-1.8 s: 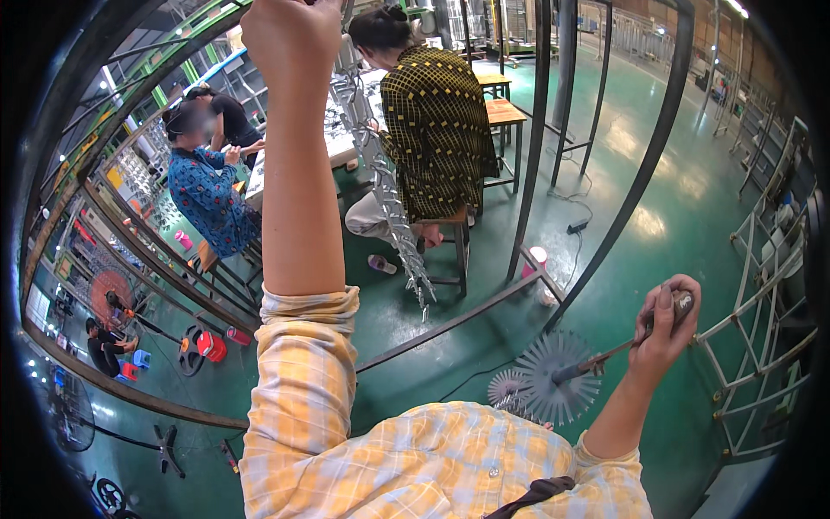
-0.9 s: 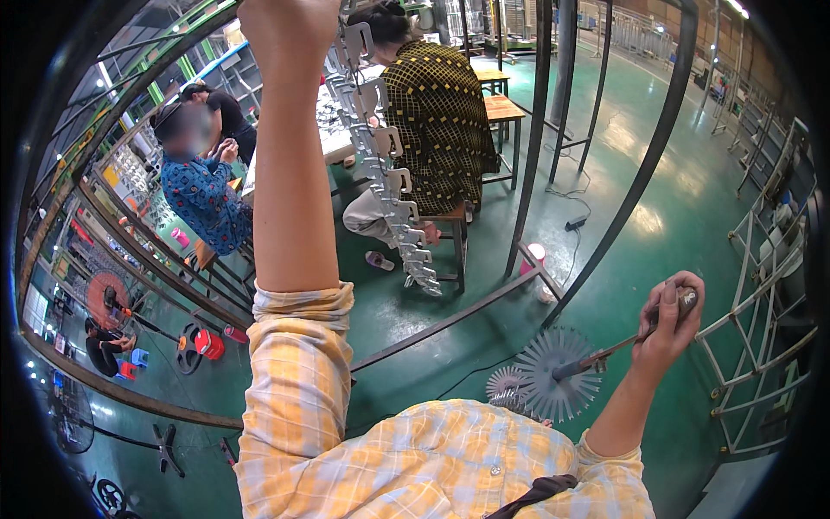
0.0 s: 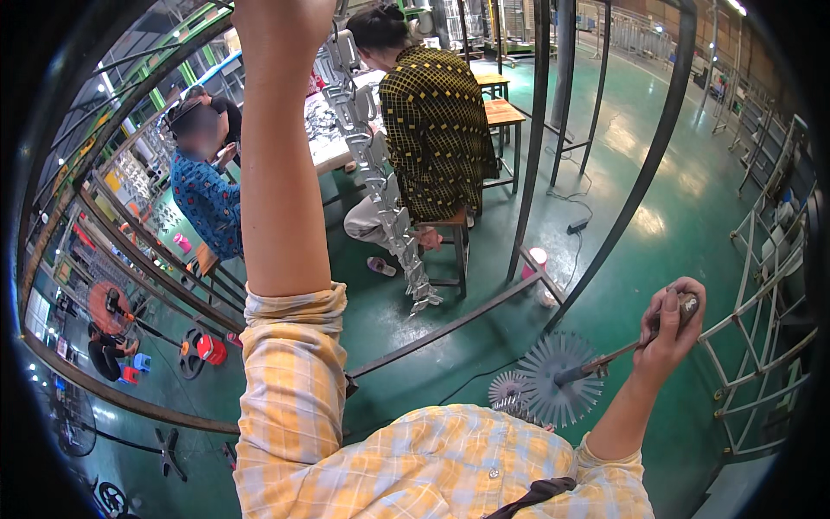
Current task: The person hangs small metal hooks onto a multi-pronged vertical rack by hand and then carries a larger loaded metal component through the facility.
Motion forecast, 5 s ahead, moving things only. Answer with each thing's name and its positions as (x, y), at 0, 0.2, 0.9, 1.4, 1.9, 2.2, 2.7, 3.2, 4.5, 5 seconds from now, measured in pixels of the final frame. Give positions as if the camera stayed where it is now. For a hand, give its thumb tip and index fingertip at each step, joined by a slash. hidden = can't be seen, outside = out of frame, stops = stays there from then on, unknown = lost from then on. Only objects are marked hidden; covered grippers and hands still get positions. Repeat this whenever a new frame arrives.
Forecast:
multi-pronged metal rack with spoked discs: (564, 376) (563, 376) (560, 363) (554, 360) (553, 359) (551, 358) (550, 356) (552, 354) (560, 374) (560, 376)
string of small metal hooks: (376, 175) (372, 173) (459, 289) (502, 382) (509, 394) (508, 395) (506, 393) (508, 391) hidden hidden
left hand: outside outside (458, 258)/(460, 228) (497, 374)/(507, 355) (506, 391)/(511, 380) (507, 390)/(510, 379) (510, 387)/(512, 377) (512, 386)/(514, 377) (344, 1)/outside (323, 1)/(307, 1)
right hand: (673, 290)/(674, 289) (670, 289)/(672, 287) (689, 286)/(686, 279) (708, 281)/(700, 274) (705, 272)/(701, 266) (702, 271)/(700, 267) (697, 273)/(699, 271) (698, 272)/(702, 270) (685, 287)/(685, 290) (686, 288)/(687, 289)

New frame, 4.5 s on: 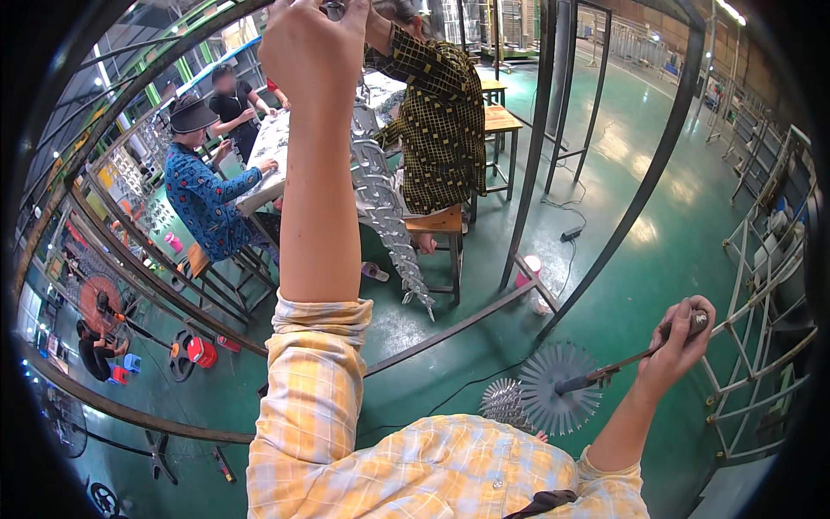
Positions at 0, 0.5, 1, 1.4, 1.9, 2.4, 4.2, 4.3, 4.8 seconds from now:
multi-pronged metal rack with spoked discs: (563, 387) (563, 388) (562, 390) (562, 388) (561, 375) (557, 371) (566, 387) stops
string of small metal hooks: (381, 201) (371, 188) (379, 189) (385, 208) (464, 345) (500, 392) hidden hidden hidden
left hand: outside outside outside (358, 38)/(346, 33) (477, 317)/(479, 313) (506, 384)/(506, 378) (337, 0)/outside (330, 1)/outside (356, 2)/outside
right hand: (686, 301)/(686, 304) (688, 302)/(688, 302) (686, 303)/(687, 302) (691, 302)/(693, 301) (700, 299)/(702, 296) (706, 295)/(705, 294) (689, 308)/(690, 309) stops

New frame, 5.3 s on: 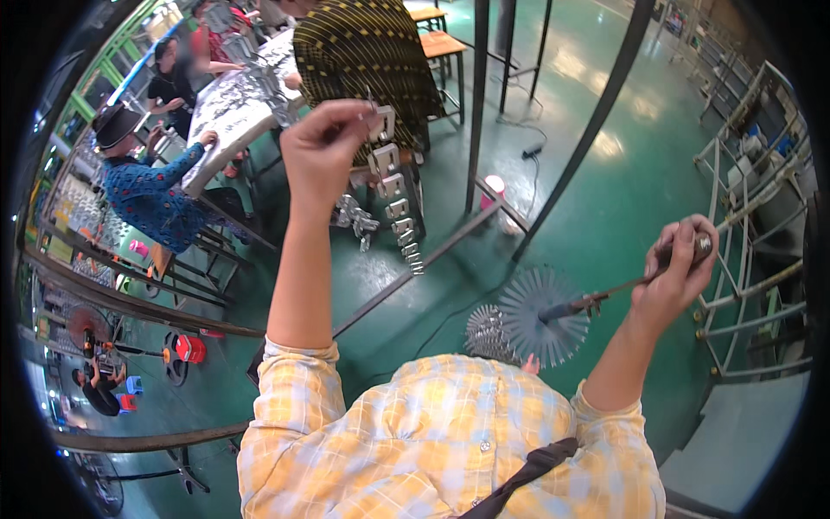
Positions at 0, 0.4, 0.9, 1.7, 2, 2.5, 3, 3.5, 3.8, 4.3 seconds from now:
multi-pronged metal rack with spoked discs: (547, 315) (541, 307) (537, 300) (535, 300) (533, 303) (539, 316) (551, 319) (551, 320) (547, 321) (546, 313)
string of small metal hooks: (396, 197) (459, 276) (482, 320) (485, 321) (484, 320) hidden hidden hidden hidden hidden
string of small metal hooks: hidden hidden hidden hidden hidden hidden (288, 125) (282, 125) (306, 144) (449, 268)
left hand: (365, 123)/(365, 113) (460, 261)/(462, 253) (484, 306)/(487, 301) (491, 308)/(493, 301) (482, 303)/(489, 296) (217, 25)/(210, 14) outside outside (250, 28)/(257, 13) (440, 246)/(448, 237)
right hand: (686, 221)/(688, 218) (695, 219)/(694, 215) (704, 218)/(699, 215) (701, 214)/(697, 210) (693, 214)/(692, 208) (680, 220)/(678, 219) (679, 228)/(678, 228) (681, 227)/(680, 227) (683, 229)/(682, 226) (695, 221)/(691, 215)

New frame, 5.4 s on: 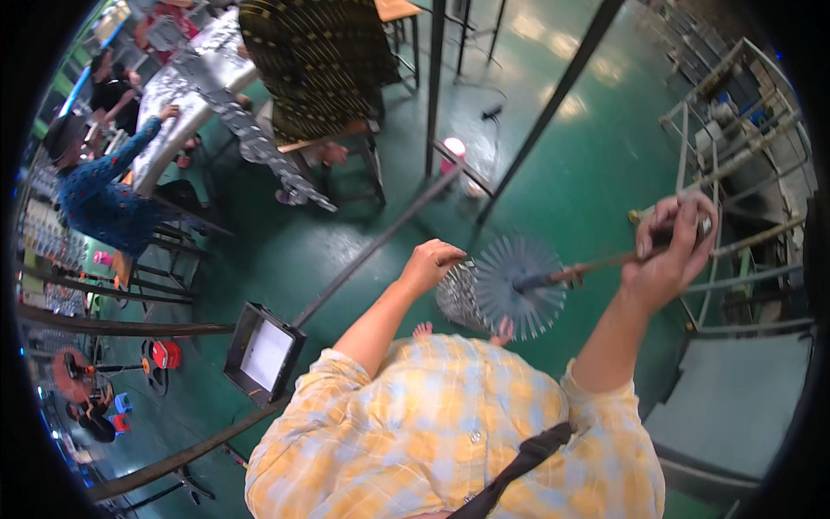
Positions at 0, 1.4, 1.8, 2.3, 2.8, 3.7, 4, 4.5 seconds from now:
multi-pronged metal rack with spoked discs: (521, 284) (539, 305) (542, 303) (536, 307) (537, 306) (539, 305) (546, 305) (551, 304)
string of small metal hooks: hidden (226, 97) (230, 89) (219, 85) (218, 75) (218, 74) (217, 80) (205, 90)
right hand: (693, 202)/(689, 196) (680, 217)/(677, 213) stops

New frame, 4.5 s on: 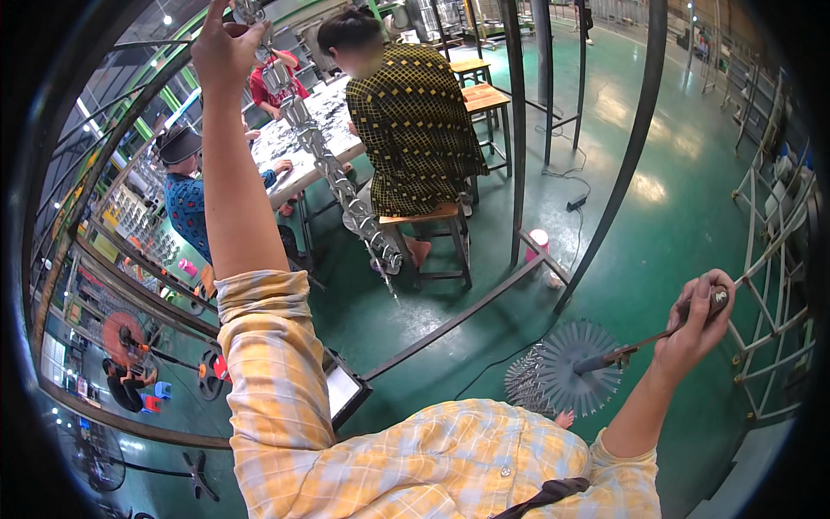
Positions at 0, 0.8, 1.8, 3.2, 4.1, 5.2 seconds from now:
multi-pronged metal rack with spoked discs: (582, 367) (593, 362) (574, 359) (567, 343) (573, 357) (578, 362)
string of small metal hooks: (327, 162) (344, 151) (418, 264) (530, 356) hidden hidden
left hand: (263, 21)/(237, 14) (268, 17)/outside (397, 213)/(390, 201) (539, 340)/(543, 335) (396, 172)/(393, 167) (263, 25)/(253, 25)
right hand: (706, 279)/(706, 276) (710, 278)/(709, 276) (717, 274)/(717, 270) (722, 267)/(717, 263) (712, 274)/(711, 271) (706, 270)/(706, 268)

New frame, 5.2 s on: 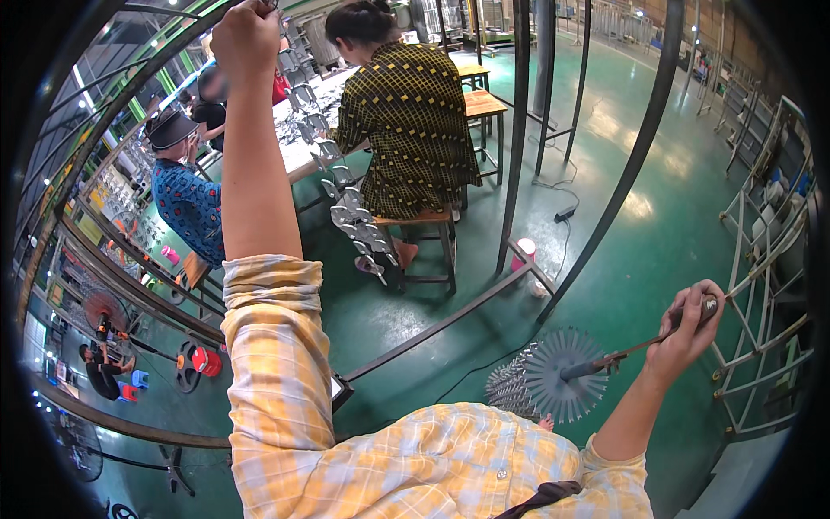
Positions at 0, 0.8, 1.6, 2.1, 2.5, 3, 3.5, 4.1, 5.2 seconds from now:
multi-pronged metal rack with spoked discs: (569, 372) (570, 375) (572, 376) (570, 374) (572, 367) (566, 358) (570, 354) (569, 355) (566, 366)
string of small metal hooks: (327, 156) (330, 144) (318, 150) (337, 161) (420, 246) (504, 344) (518, 354) (519, 359) hidden
left hand: (269, 9)/(259, 8) outside (266, 1)/outside (298, 38)/(269, 18) (410, 188)/(405, 163) (507, 327)/(515, 306) (523, 344)/(536, 326) (527, 348)/(532, 338) (276, 80)/(272, 71)
right hand: (697, 288)/(697, 286) (698, 291)/(699, 288) (700, 295)/(700, 290) (703, 295)/(703, 287) (704, 287)/(704, 282) (713, 291)/(707, 284) (719, 302)/(711, 292) (717, 299)/(709, 288) (709, 288)/(704, 281)

